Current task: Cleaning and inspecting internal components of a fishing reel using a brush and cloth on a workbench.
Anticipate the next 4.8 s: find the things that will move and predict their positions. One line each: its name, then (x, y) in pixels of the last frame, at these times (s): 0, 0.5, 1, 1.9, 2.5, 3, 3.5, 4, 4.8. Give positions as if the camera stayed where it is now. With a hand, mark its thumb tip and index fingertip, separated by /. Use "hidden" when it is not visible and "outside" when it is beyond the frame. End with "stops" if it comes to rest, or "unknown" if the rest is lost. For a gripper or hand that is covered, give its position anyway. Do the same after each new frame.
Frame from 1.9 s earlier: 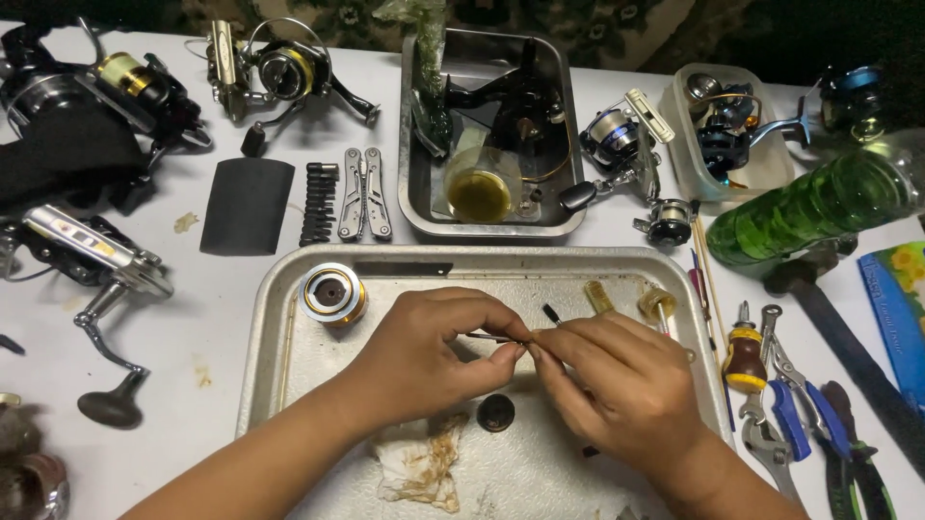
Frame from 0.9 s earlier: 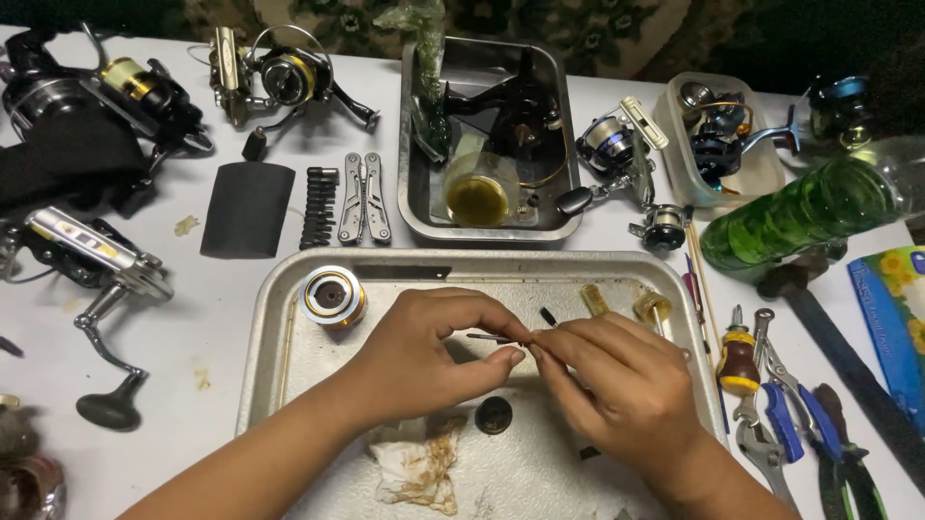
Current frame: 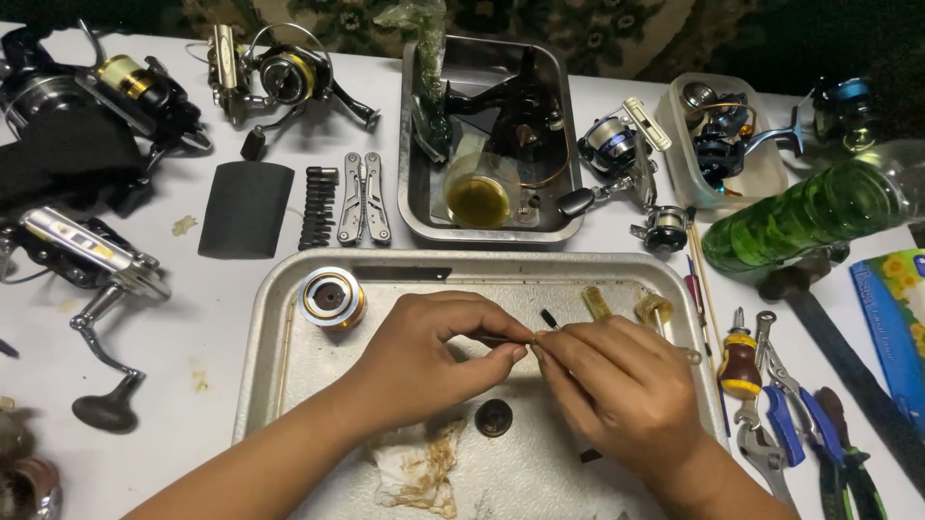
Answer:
small metal bushing: (528, 342) (524, 335) (520, 331) (481, 262) (478, 276) (454, 257) hidden hidden hidden
thin needle file with brown handle: (509, 341) (539, 335) (546, 332) (589, 305) (532, 383) (518, 358) (520, 360) (558, 392) (558, 392)
small rolled sandpaper piece: hidden (534, 334) (534, 329) (569, 295) (523, 373) (506, 351) (508, 353) stops
left hand: (520, 351)/(531, 340) (517, 343)/(527, 334) (513, 338)/(525, 329) (470, 276)/(481, 254) (471, 282)/(479, 274) (447, 266)/(439, 253) (460, 287)/(451, 272) (480, 313)/(488, 295) (475, 311)/(481, 312)
right hand: (541, 349)/(542, 342) (547, 341)/(553, 340) (554, 338)/(556, 335) (585, 314)/(585, 310) (541, 389)/(552, 386) (529, 367)/(543, 371) (531, 369)/(549, 374) (648, 313)/(628, 282) (578, 368)/(568, 356)

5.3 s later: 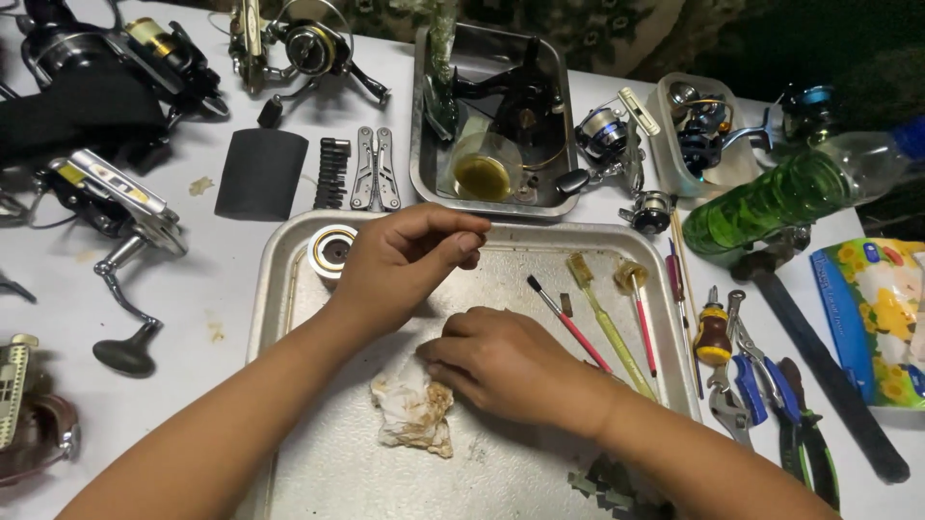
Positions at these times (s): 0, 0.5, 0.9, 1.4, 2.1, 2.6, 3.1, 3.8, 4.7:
small metal bushing: hidden (475, 229) (471, 226) (470, 226) (479, 242) (485, 255) (486, 260) stops
red-handled paintbrush with black bristles: (574, 331) (574, 331) (574, 331) (585, 306) (640, 267) (588, 281) (585, 292) (594, 286) (584, 290)
left hand: (473, 242)/(484, 229) (470, 242)/(475, 219) (467, 239)/(472, 216) (466, 240)/(467, 213) (471, 252)/(477, 236) (483, 268)/(483, 250) (484, 271)/(485, 251) (491, 281)/(493, 267) (487, 275)/(488, 260)
right hand: (430, 369)/(424, 359) (515, 349)/(511, 332) (603, 325)/(603, 314) (582, 323)/(592, 320) (617, 274)/(608, 255) (585, 290)/(572, 276) (579, 298)/(563, 291) (581, 298)/(581, 277) (569, 306)/(579, 296)

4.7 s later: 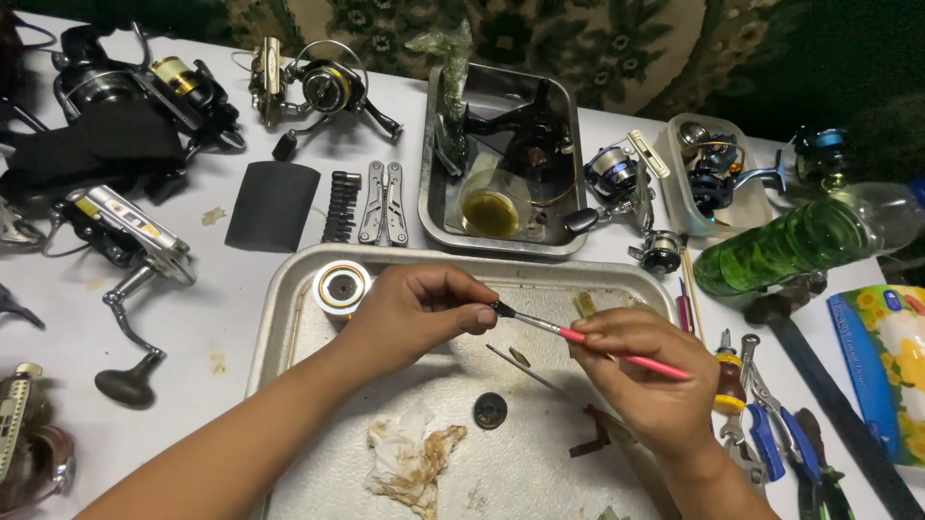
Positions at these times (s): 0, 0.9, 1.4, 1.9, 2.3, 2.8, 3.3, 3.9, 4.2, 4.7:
small metal bushing: (496, 306) (489, 296) (495, 305) (496, 308) (492, 311) (495, 309) (491, 298) (491, 302) (492, 297) (484, 277)
red-handled paintbrush with black bristles: (593, 341) (602, 323) (590, 327) (596, 344) (584, 361) (596, 341) (576, 342) (580, 344) (598, 331) (574, 354)
left hand: (493, 318)/(494, 302) (485, 304)/(493, 291) (490, 322)/(491, 251) (489, 324)/(492, 251) (488, 325)/(488, 238) (488, 326)/(486, 226) (485, 306)/(494, 290) (487, 317)/(490, 298) (486, 308)/(497, 290) (477, 286)/(483, 269)
right hand: (577, 354)/(587, 345) (598, 334)/(604, 320) (579, 336)/(588, 327) (576, 349)/(585, 345) (569, 365)/(579, 359) (577, 345)/(587, 343) (568, 344)/(575, 341) (563, 351)/(572, 349) (587, 341)/(589, 334) (593, 374)/(584, 362)

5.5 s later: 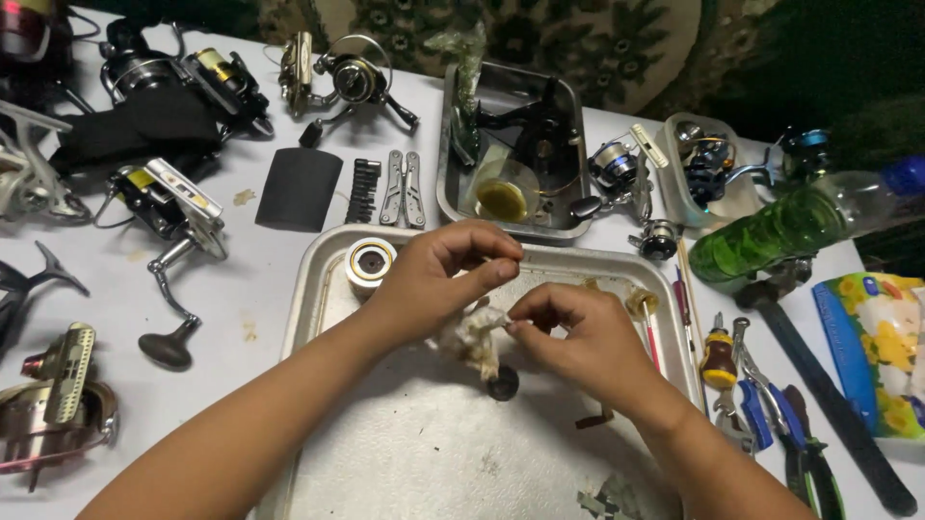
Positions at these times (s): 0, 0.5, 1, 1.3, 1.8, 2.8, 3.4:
stained crumpled white tissue: (474, 338) (531, 323) (523, 331) (543, 318) (531, 310) (538, 317) (522, 317)
left hand: (514, 269)/(517, 252) (531, 307)/(541, 292) (520, 303)/(528, 295) (530, 294)/(542, 270) (523, 286)/(532, 262) (521, 296)/(526, 288) (519, 290)/(525, 282)
right hand: (514, 331)/(510, 314) (543, 288)/(537, 279) (526, 297)/(514, 281) (549, 282)/(537, 278) (542, 279)/(529, 266) (531, 285)/(520, 263) (535, 296)/(540, 248)

